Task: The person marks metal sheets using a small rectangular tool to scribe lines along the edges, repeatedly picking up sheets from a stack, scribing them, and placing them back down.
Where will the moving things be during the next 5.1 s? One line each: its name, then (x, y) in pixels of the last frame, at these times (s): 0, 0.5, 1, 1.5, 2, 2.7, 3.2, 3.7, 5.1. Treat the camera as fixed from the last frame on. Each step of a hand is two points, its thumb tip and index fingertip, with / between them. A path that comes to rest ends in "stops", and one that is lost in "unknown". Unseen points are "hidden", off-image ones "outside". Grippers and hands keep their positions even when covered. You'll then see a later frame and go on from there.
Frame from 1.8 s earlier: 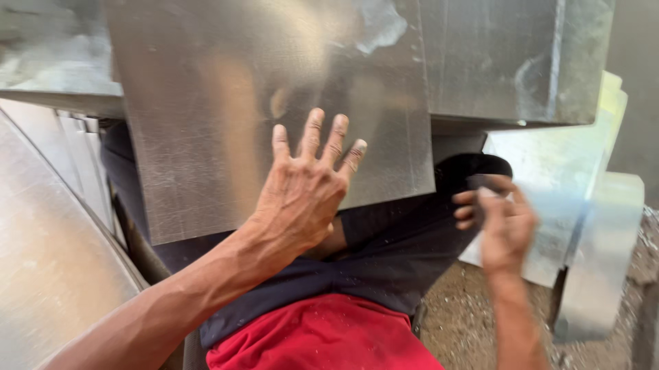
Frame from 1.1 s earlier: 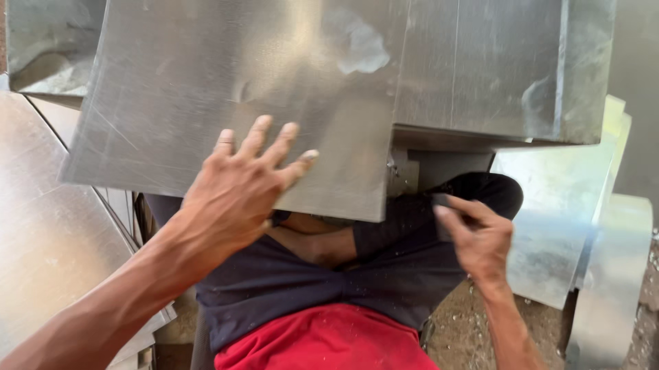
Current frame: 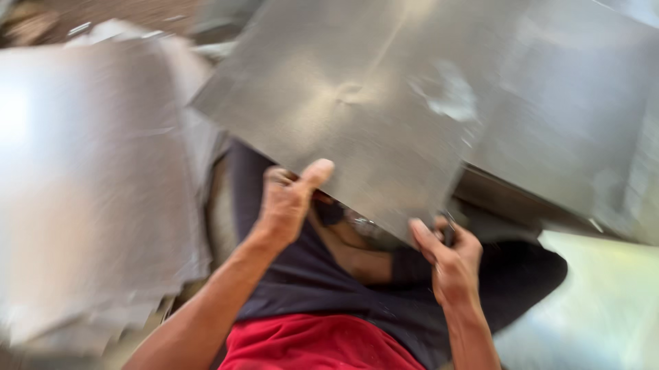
small dark rectangular scribing tool: (448, 229) (241, 211) (376, 242) (454, 294) (556, 238) (517, 292) (498, 242) (537, 280) (548, 297)
dented metal sheet with a pale blotch: (371, 72) (119, 136) (158, 177) stops
metal sheet with a line and smudged corner: (566, 113) (566, 113) (566, 113) (598, 81) (409, 98) (407, 91) (412, 96) (405, 101) (432, 91)
left hand: (325, 172)/(326, 181) (137, 251)/(140, 259) (272, 159)/(281, 144) (403, 77)/(382, 30) (403, 229)/(481, 210) (441, 222)/(521, 200) (445, 230)/(517, 203) (442, 224)/(511, 204) (331, 175)/(387, 192)
right hand: (414, 224)/(428, 233) (216, 215)/(237, 226) (359, 234)/(352, 229) (451, 285)/(437, 273) (555, 250)/(568, 236) (509, 308)/(515, 302) (496, 237)/(511, 230) (539, 291)/(547, 279) (556, 295)/(549, 280)

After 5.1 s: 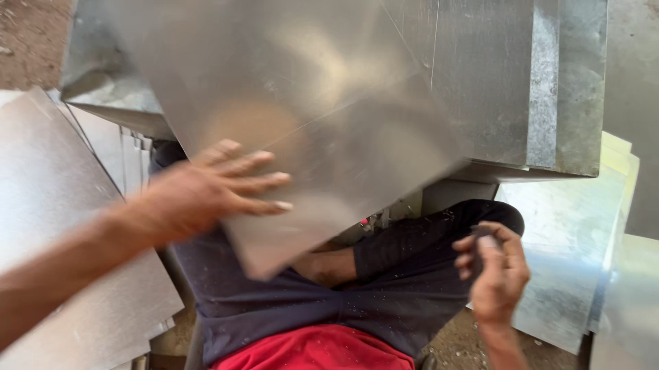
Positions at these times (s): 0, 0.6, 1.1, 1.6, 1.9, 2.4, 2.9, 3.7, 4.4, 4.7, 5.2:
small dark rectangular scribing tool: (480, 245) (398, 167) (434, 218) (482, 229) (439, 231) (432, 227) (363, 259) (453, 160) (444, 236) (422, 207) (471, 236)
metal sheet with a line and smudged corner: (283, 87) (294, 78) (306, 89) (300, 92) (305, 94) (269, 86) (274, 76) (227, 99) (271, 111) (273, 112) (277, 110)
left hand: (231, 197)/(296, 195) (284, 223)/(330, 184) (332, 215)/(371, 173) (325, 217)/(365, 174) (329, 216)/(368, 175) (261, 203)/(318, 172) (285, 216)/(328, 179) (322, 207)/(368, 160) (349, 206)/(399, 164) (350, 207)/(395, 162) (343, 207)/(398, 167)
right hand: (485, 241)/(477, 229) (412, 177)/(400, 174) (439, 222)/(443, 215) (481, 218)/(482, 214) (442, 241)/(447, 230) (435, 227)/(440, 218) (370, 253)/(357, 244) (454, 172)/(458, 158) (439, 247)/(443, 244) (407, 212)/(411, 207) (483, 242)/(476, 228)

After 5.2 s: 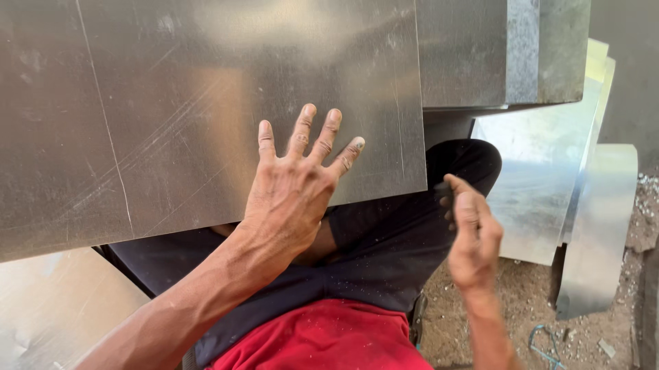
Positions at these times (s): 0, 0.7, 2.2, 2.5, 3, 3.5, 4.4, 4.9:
small dark rectangular scribing tool: (447, 197) (410, 172) (354, 293) (416, 190) (474, 196) (412, 210) (361, 128) (397, 222)
metal sheet with a line and smudged corner: (196, 92) (139, 70) (218, 81) (232, 88) (243, 85) (233, 94) (187, 86) (181, 75)
left hand: (305, 194)/(359, 138) (233, 170)/(304, 141) (270, 228)/(307, 172) (294, 203)/(344, 150) (296, 209)/(339, 153) (304, 204)/(337, 152) (224, 215)/(267, 176) (295, 298)/(301, 269)
right hand: (460, 203)/(452, 187) (419, 184)/(423, 169) (367, 282)/(347, 275) (423, 205)/(427, 195) (464, 183)/(471, 176) (412, 215)/(418, 201) (368, 123)/(366, 116) (406, 210)/(386, 216)

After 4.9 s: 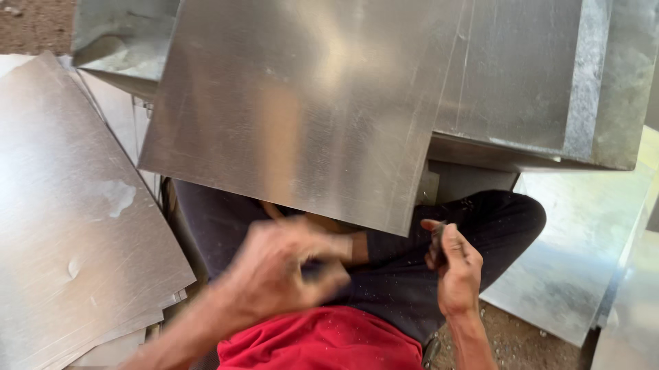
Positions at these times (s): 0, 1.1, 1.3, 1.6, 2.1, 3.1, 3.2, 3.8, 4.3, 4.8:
small dark rectangular scribing tool: (438, 242) (175, 270) (216, 248) (311, 235) (331, 229) (482, 156) (484, 150) (503, 219) (544, 266) (443, 233)
metal sheet with a line and smudged corner: (309, 67) (35, 228) (25, 221) (25, 223) (128, 188) stops
shiny metal sheet with a forked line: (515, 67) (515, 67) (515, 67) (515, 67) (515, 67) (336, 74) (339, 74) (362, 68) (367, 67) (360, 66)
left hand: (346, 270)/(355, 247) (82, 338)/(80, 363) (187, 246)/(132, 230) (187, 272)/(123, 249) (325, 14)/outside (357, 200)/(420, 181) (356, 206)/(419, 180) (397, 202)/(460, 163) (393, 197)/(451, 164) (380, 193)/(445, 162)
right hand: (449, 231)/(427, 235) (165, 273)/(180, 265) (190, 259)/(197, 254) (289, 237)/(290, 233) (326, 227)/(314, 220) (493, 168)/(496, 158) (493, 159)/(496, 155) (498, 223)/(505, 214) (556, 260)/(543, 249) (443, 222)/(450, 219)

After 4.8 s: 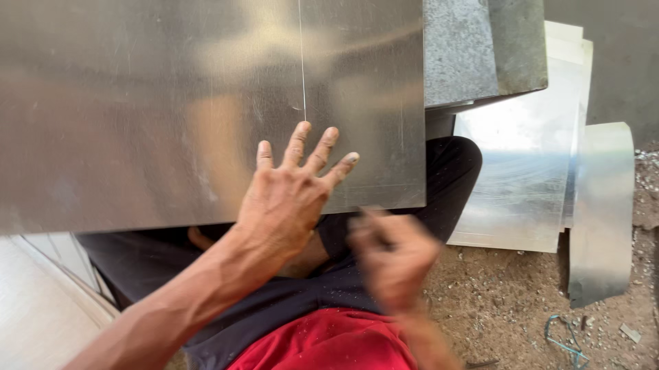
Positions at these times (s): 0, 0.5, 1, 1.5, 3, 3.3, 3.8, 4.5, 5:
small dark rectangular scribing tool: (373, 226) (377, 123) (441, 213) (321, 129) (395, 203) (389, 203) (372, 193) (418, 210) (399, 146)
shiny metal sheet with a forked line: (196, 98) (126, 81) (176, 104) (142, 108) (177, 112) (175, 113) (130, 122) (142, 109) (87, 130)
left hand: (299, 206)/(353, 152) (272, 203)/(312, 159) (162, 239)/(237, 211) (219, 247)/(260, 196) (270, 227)/(299, 168) (275, 223)/(297, 166) (193, 231)/(248, 182) (116, 260)/(192, 213) (266, 196)/(298, 135)
right hand: (369, 216)/(377, 208) (391, 130)/(388, 123) (445, 209)/(436, 203) (345, 135)/(342, 128) (397, 210)/(399, 199) (383, 209)/(388, 197) (379, 196)/(380, 183) (424, 212)/(420, 198) (409, 163)/(410, 145)

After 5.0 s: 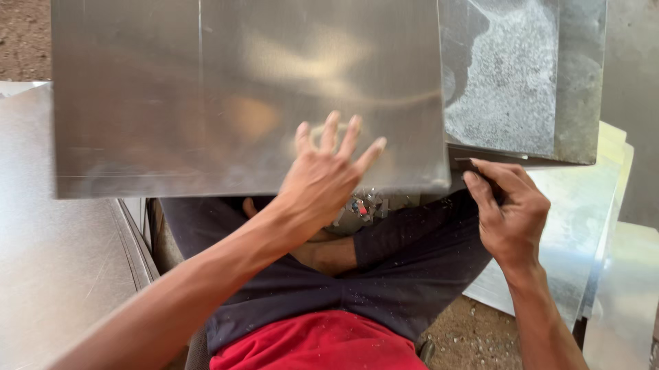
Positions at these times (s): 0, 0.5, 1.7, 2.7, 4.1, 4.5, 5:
small dark rectangular scribing tool: (463, 166) (396, 242) (453, 220) (425, 150) (426, 196) (482, 223) (518, 233)
shiny metal sheet with a forked line: (247, 77) (249, 92) (281, 100) (249, 78) (350, 87) (369, 95) (378, 98)
left hand: (338, 178)/(383, 134) (309, 214)/(359, 175) (339, 203)/(391, 162) (324, 192)/(368, 160) (323, 207)/(374, 174) (372, 210)/(432, 168) (369, 222)/(423, 167)
right hand: (469, 183)/(473, 168) (404, 240)/(395, 232) (458, 229)/(459, 218) (428, 159)/(426, 150) (433, 209)/(428, 201) (485, 233)/(489, 228) (505, 217)/(511, 213)

